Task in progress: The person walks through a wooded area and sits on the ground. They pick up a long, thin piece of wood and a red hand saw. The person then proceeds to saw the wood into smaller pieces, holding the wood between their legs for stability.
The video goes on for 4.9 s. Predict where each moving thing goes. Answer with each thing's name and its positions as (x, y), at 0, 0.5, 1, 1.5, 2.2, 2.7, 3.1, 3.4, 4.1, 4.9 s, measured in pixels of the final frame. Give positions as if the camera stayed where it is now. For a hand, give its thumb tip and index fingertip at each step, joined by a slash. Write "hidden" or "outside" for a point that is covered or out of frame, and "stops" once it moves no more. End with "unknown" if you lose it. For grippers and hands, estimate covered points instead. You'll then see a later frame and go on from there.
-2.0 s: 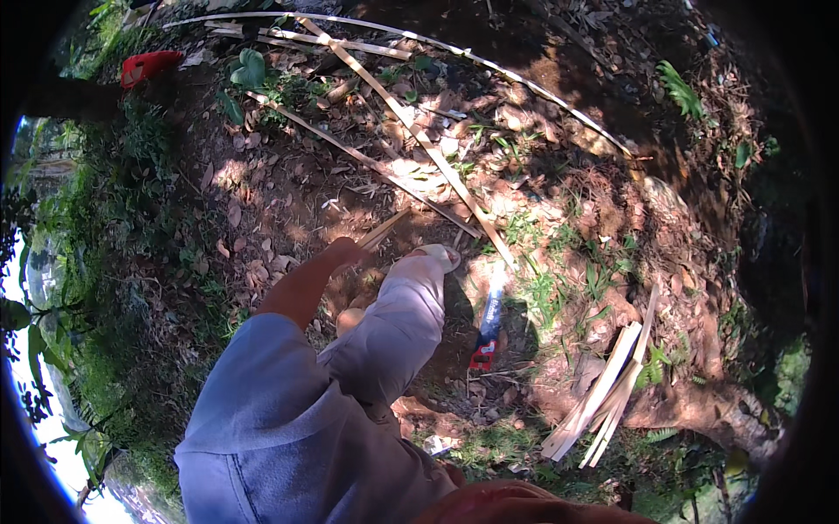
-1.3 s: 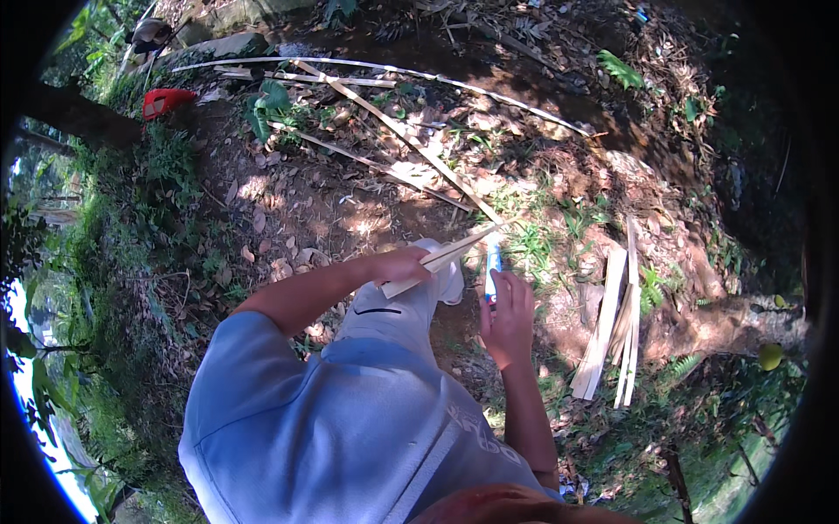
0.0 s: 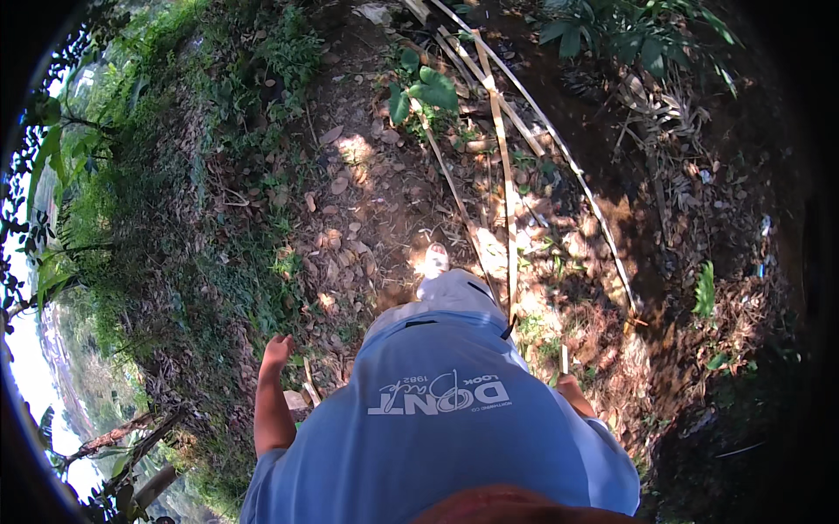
short flat bamboo piece: (564, 363) (489, 87) (472, 60) (460, 41) outside outside outside outside hidden hidden
left hand: (291, 334)/(291, 340) (268, 260)/(269, 271) (268, 106)/(271, 114) (271, 57)/(270, 65) (272, 14)/(275, 14) outside outside outside outside outside
right hand: (558, 353)/(559, 356) (492, 105)/(499, 105) (477, 170)/(478, 181) (456, 52)/(452, 59) (437, 7)/(432, 11) outside outside outside unknown

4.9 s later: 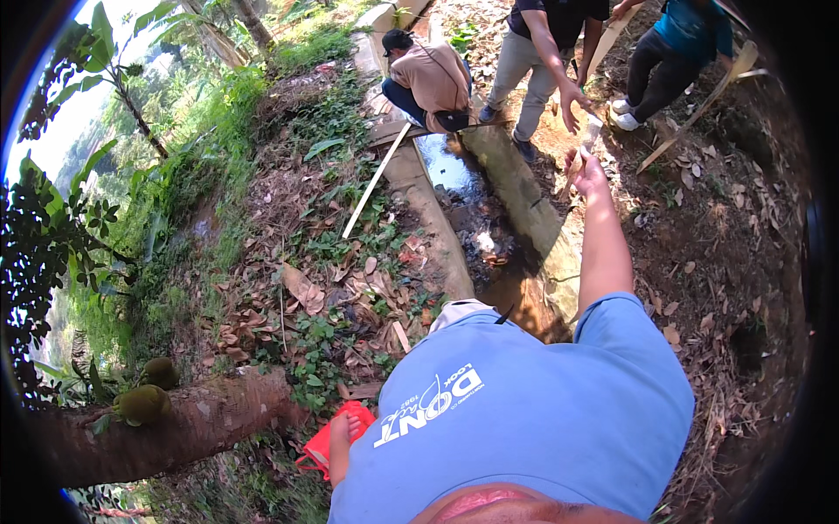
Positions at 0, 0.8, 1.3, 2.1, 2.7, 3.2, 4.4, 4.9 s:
long thin bamboo strip: (402, 338) (402, 338) (402, 338) (402, 338) (402, 338) (420, 333) (462, 466) (466, 500)
left hand: (345, 408)/(355, 414) (362, 387)/(368, 393) (392, 402)/(399, 406) (486, 398)/(475, 405) (491, 401)/(485, 404) (484, 408)/(478, 413) (465, 409)/(469, 408) (466, 448)/(470, 445)
right hand: (581, 145)/(571, 151) (560, 210)/(553, 224) (527, 211)/(532, 219) (429, 316)/(429, 314) (405, 327)/(394, 330) (402, 323)/(397, 325) (407, 372)/(400, 368) (396, 381)/(392, 376)

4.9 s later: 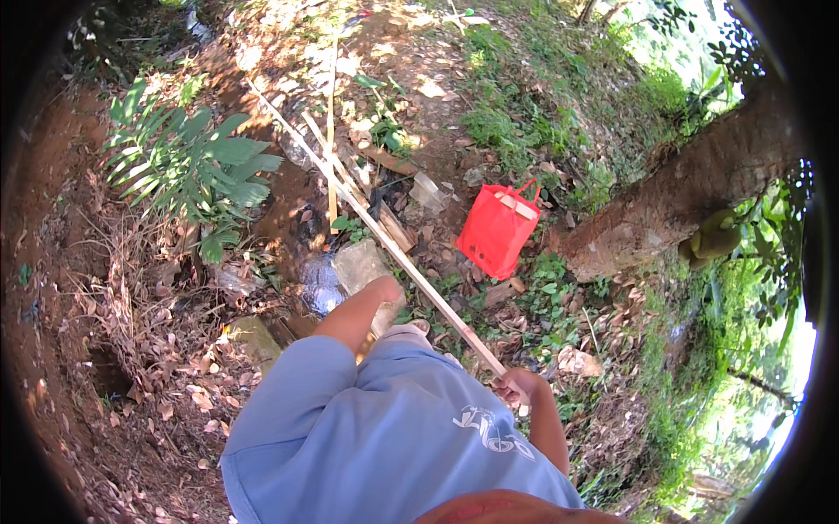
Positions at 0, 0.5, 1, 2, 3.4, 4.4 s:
long thin bamboo strip: (374, 228) (414, 274) (429, 294) (182, 133) (168, 213) (162, 134)
left hand: (396, 296)/(391, 297) (415, 322)/(407, 321) (480, 357)/(490, 331) (216, 215)/(210, 189) (109, 263)/(111, 255) (128, 52)/(129, 71)
right hand: (502, 387)/(505, 389) (512, 373)/(511, 377) (515, 387)/(514, 390) (511, 391)/(510, 401) (495, 312)/(495, 319) (516, 274)/(514, 280)

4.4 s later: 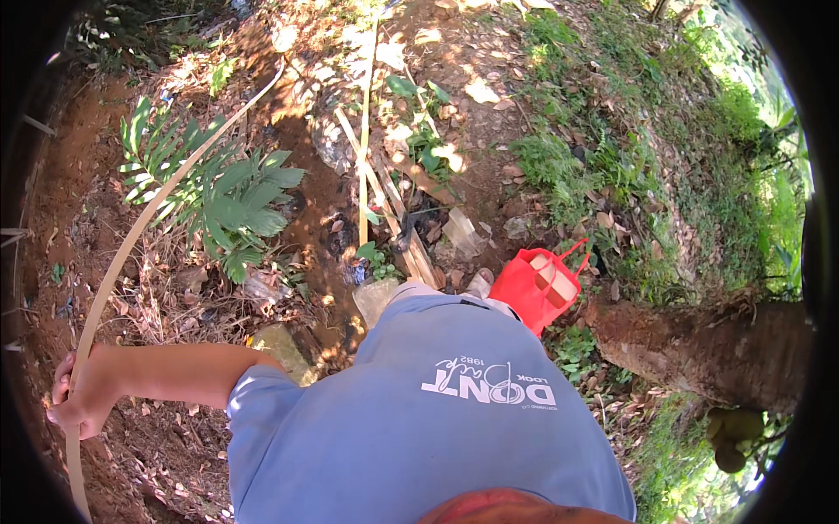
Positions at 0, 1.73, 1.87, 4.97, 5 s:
long thin bamboo strip: (135, 233) (205, 103) (219, 52) outside outside
left hand: (50, 400)/(60, 398) (199, 10)/(194, 14) outside outside outside
right hand: (530, 359)/(527, 365) (547, 170)/(549, 179) (559, 193)/(560, 202) outside outside

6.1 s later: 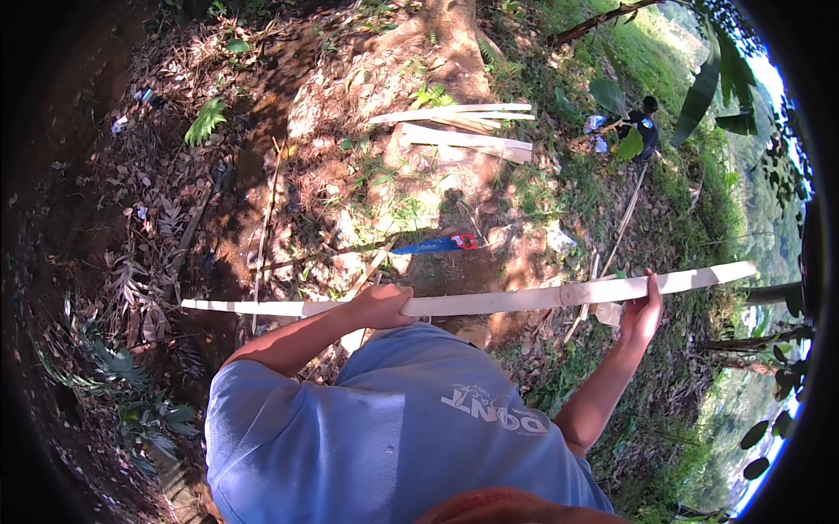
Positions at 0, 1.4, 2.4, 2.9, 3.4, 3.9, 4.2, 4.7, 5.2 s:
long thin bamboo strip: (478, 303) (300, 237) stops
left hand: (415, 321)/(406, 303) (314, 282)/(308, 284) (512, 252)/(512, 261) (530, 306)/(518, 297) (522, 363)/(524, 355) (554, 462)/(579, 448) (461, 312)/(456, 299) (449, 331)/(439, 332) (341, 306)/(336, 302)
right hand: (656, 278)/(649, 269) (506, 420)/(503, 425) (521, 381)/(524, 361) (563, 379)/(569, 361) (531, 420)/(538, 415) (550, 390)/(549, 390) (519, 409)/(530, 384) (535, 415)/(535, 418) (500, 459)/(494, 462)

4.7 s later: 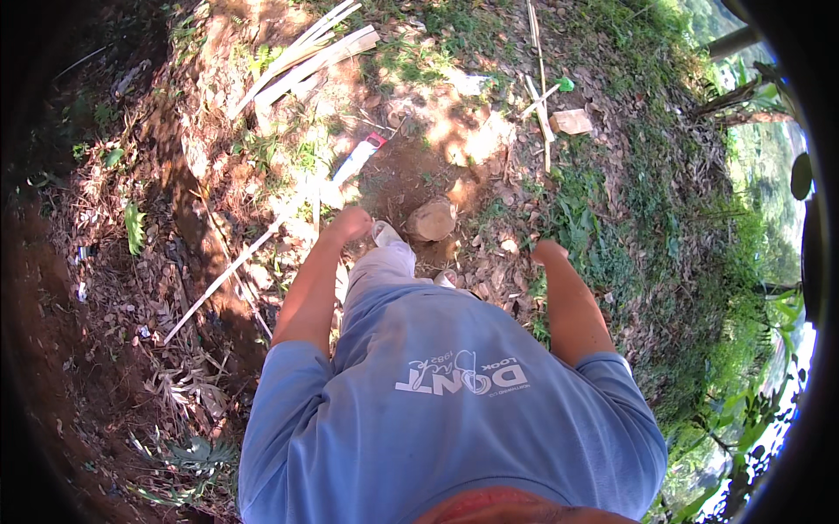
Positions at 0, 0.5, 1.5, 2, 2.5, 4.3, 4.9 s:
left hand: (372, 228)/(366, 235) (291, 275)/(288, 275) (347, 260)/(349, 269) (343, 275)/(349, 282) (346, 139)/(342, 144) (390, 130)/(385, 135) (405, 124)/(403, 129)
right hand: (535, 251)/(539, 254) (533, 317)/(531, 324) (546, 177)/(547, 183) (490, 112)/(493, 117) (466, 111)/(471, 109) unknown

